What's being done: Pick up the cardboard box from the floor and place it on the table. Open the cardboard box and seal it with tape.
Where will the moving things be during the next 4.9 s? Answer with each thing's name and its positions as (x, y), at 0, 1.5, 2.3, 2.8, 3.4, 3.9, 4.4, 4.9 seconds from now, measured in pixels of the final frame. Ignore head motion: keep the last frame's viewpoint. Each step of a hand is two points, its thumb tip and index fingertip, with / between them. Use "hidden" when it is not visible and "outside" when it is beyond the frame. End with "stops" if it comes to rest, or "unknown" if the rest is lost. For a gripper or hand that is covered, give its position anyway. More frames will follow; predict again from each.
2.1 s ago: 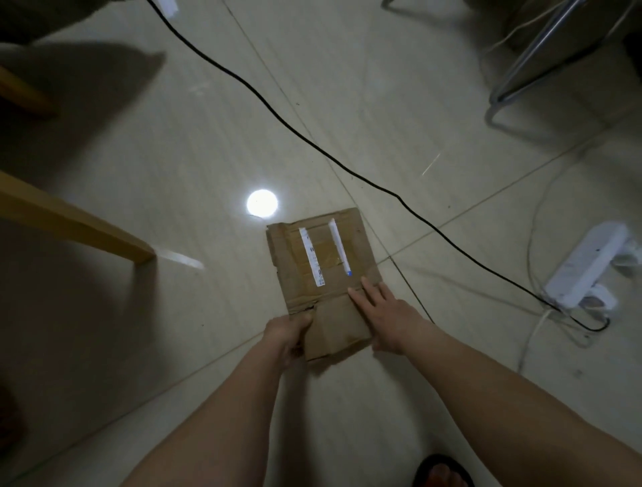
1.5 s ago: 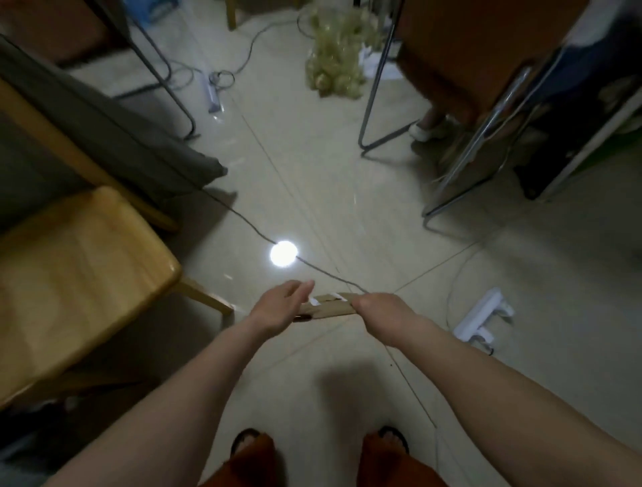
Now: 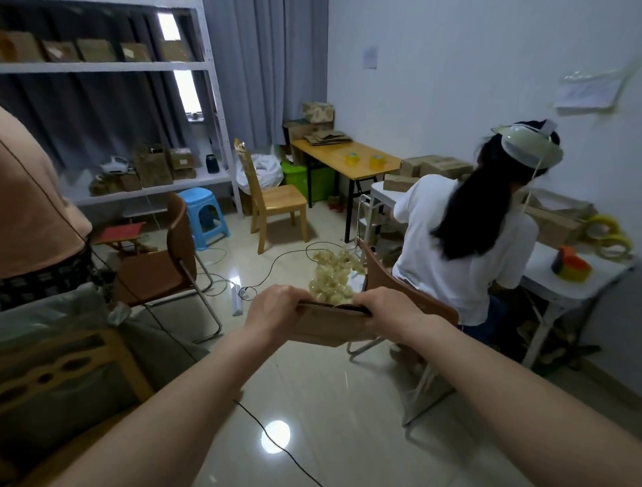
small brown cardboard box: (329, 323) (317, 215) (275, 172) (280, 151) (295, 133) (316, 133) (331, 125) (343, 121)
left hand: (302, 302)/(319, 298) (297, 205)/(301, 206) (262, 173)/(262, 169) (279, 144)/(281, 143) (291, 129)/(291, 128) (310, 130)/(310, 131) (330, 122)/(332, 122) (346, 112)/(349, 120)
right hand: (362, 315)/(353, 312) (339, 202)/(335, 205) (284, 164)/(282, 162) (282, 146)/(285, 145) (303, 130)/(304, 130) (328, 129)/(333, 126) (331, 120)/(334, 120) (342, 116)/(346, 119)

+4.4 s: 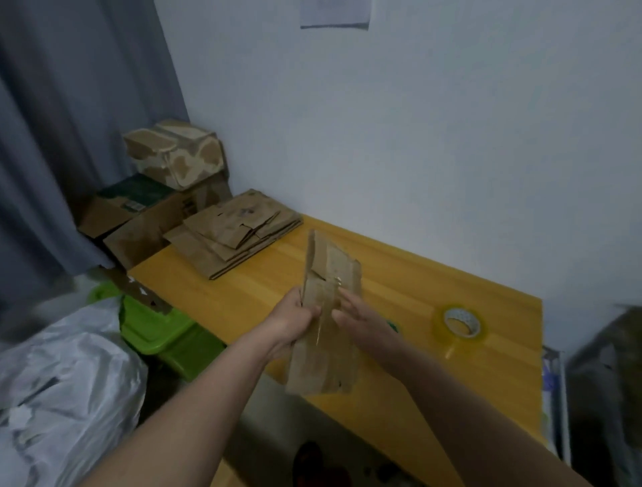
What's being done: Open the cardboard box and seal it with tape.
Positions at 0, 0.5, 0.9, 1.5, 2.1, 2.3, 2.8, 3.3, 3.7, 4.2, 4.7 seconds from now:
small brown cardboard box: (326, 316) (322, 233) (324, 234) (331, 249) (287, 303) (288, 301) (293, 289) (299, 290) (301, 286) (308, 287) (307, 287)
left hand: (319, 305)/(322, 293) (323, 201)/(336, 222) (333, 208)/(344, 235) (339, 233)/(345, 243) (293, 278)/(296, 284) (287, 270)/(293, 281) (277, 261)/(283, 261) (282, 276)/(300, 285) (284, 282)/(299, 282) (286, 287)/(304, 276) (277, 283)/(294, 281)
right hand: (331, 313)/(332, 290) (317, 222)/(325, 220) (318, 223)/(326, 225) (330, 237)/(332, 234) (294, 287)/(285, 285) (285, 287)/(294, 278) (317, 278)/(318, 276) (319, 277)/(323, 285) (328, 277)/(320, 283) (331, 279)/(320, 288) (334, 290)/(335, 290)

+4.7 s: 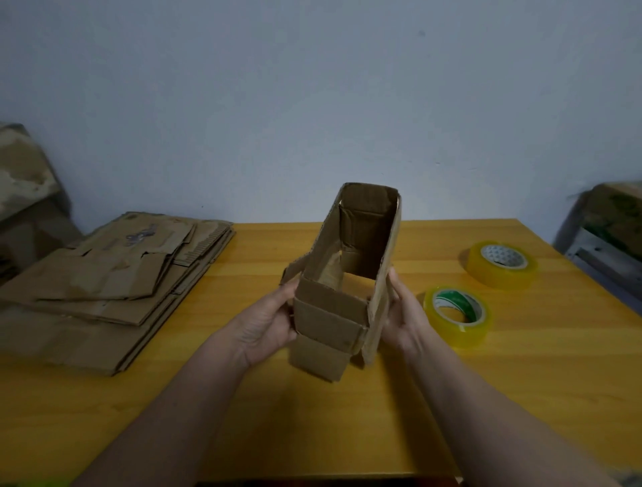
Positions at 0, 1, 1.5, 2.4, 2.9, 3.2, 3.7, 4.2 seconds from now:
small brown cardboard box: (343, 284) (315, 309) (323, 306) (336, 321) (335, 321) (332, 321) (334, 318) (334, 314)
left hand: (317, 288)/(326, 280) (295, 289)/(307, 301) (297, 289)/(309, 299) (305, 287)/(258, 253) (295, 296)/(317, 259) (297, 314)/(314, 295) (330, 301)/(324, 261) (326, 304)/(312, 266)
right hand: (383, 272)/(366, 279) (347, 301)/(354, 301) (368, 270)/(335, 307) (357, 276)/(364, 239) (367, 294)/(351, 286) (340, 341)/(344, 314) (350, 321)/(368, 320) (329, 276)/(336, 214)

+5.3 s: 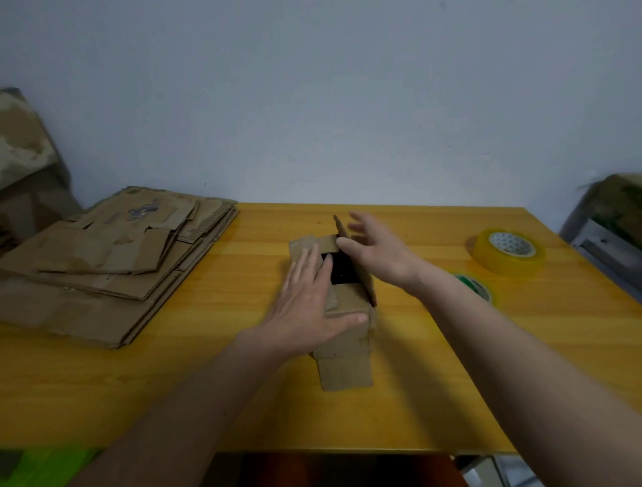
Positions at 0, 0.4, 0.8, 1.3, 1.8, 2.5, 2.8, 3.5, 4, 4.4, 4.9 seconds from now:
small brown cardboard box: (337, 298) (340, 301) (345, 310) (349, 309) (350, 300) (353, 305) stops
yellowish tape roll with green core: (473, 291) (473, 291) (473, 291) (473, 291) (473, 296) (435, 237) (406, 254) (382, 253) (376, 236) stops
left hand: (366, 313)/(329, 247) (341, 350)/(331, 266) (348, 332)/(349, 263) (372, 318)/(364, 269) (383, 300)/(378, 261) (383, 263)/(362, 226) (362, 258)/(361, 250) (328, 248)/(333, 251) (322, 250)/(329, 257) (337, 260)/(341, 257) (326, 261)/(331, 253)
right hand: (336, 238)/(344, 212) (343, 280)/(334, 258) (346, 278)/(349, 262) (378, 264)/(367, 261) (445, 294)/(441, 274) (410, 271)/(414, 249) (392, 280)/(396, 250) (386, 288)/(384, 226) (385, 252)/(384, 236) (384, 240)/(389, 232) (390, 240)/(406, 217)

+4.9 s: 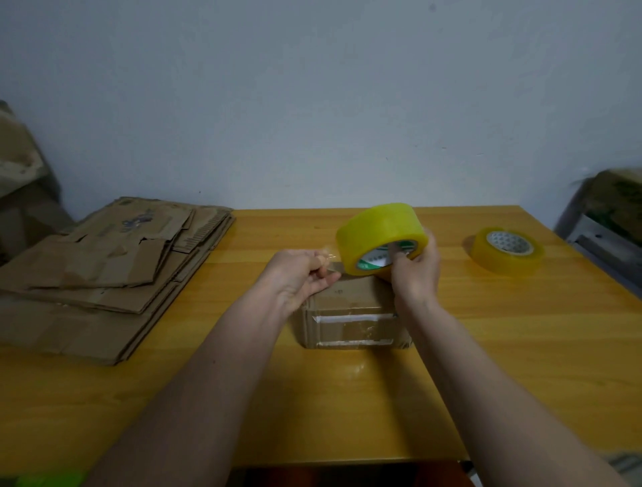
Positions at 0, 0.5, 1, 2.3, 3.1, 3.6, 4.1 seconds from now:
small brown cardboard box: (353, 311) (353, 311) (353, 311) (357, 311) (364, 301) (369, 299) (369, 296)
yellowish tape roll with green core: (381, 240) (364, 243) (356, 245) (348, 247) (390, 244) (416, 242) (457, 259)
left hand: (326, 266)/(331, 258) (300, 259)/(302, 266) (285, 271)/(294, 276) (348, 306)/(323, 259) (356, 313)/(321, 247) (376, 318)/(336, 240) (376, 318)/(337, 242)
right hand: (390, 243)/(405, 220) (382, 246)/(388, 224) (375, 235)/(376, 227) (361, 251)/(369, 260) (403, 252)/(402, 243) (442, 243)/(430, 232) (485, 252)/(483, 218)

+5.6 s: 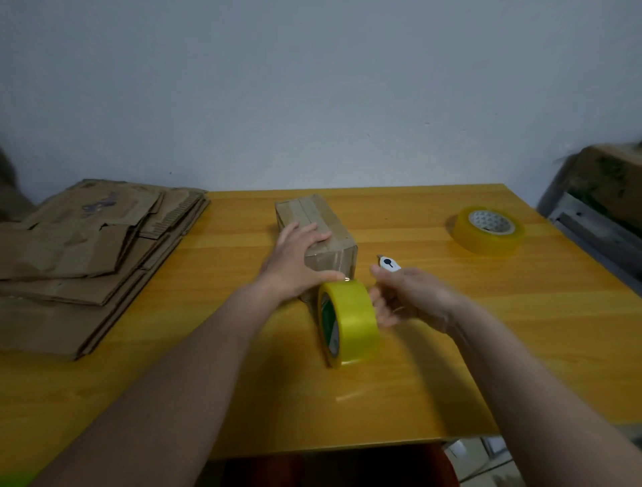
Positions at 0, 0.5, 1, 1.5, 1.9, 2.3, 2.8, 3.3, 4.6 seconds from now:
small brown cardboard box: (319, 243) (324, 238) (323, 238) (318, 239) (318, 240) (323, 239) (330, 237) (330, 237) (328, 232)
small white box cutter: (389, 264) (382, 265) (354, 236) (349, 237) (345, 239) (346, 258) (379, 263) (392, 301) (392, 301)
left hand: (346, 279)/(330, 232) (342, 281)/(334, 231) (346, 278)/(328, 222) (334, 271)/(301, 235) (330, 277)/(304, 233) (324, 272)/(306, 232) (325, 278)/(300, 231) (336, 275)/(294, 234) (324, 280)/(285, 242)
right hand: (365, 270)/(367, 304) (383, 271)/(391, 270) (357, 239)/(358, 234) (352, 238)/(353, 235) (351, 239)/(350, 237) (357, 259)/(345, 250) (389, 262)/(377, 253) (348, 239)/(346, 221) (333, 242)/(334, 220)

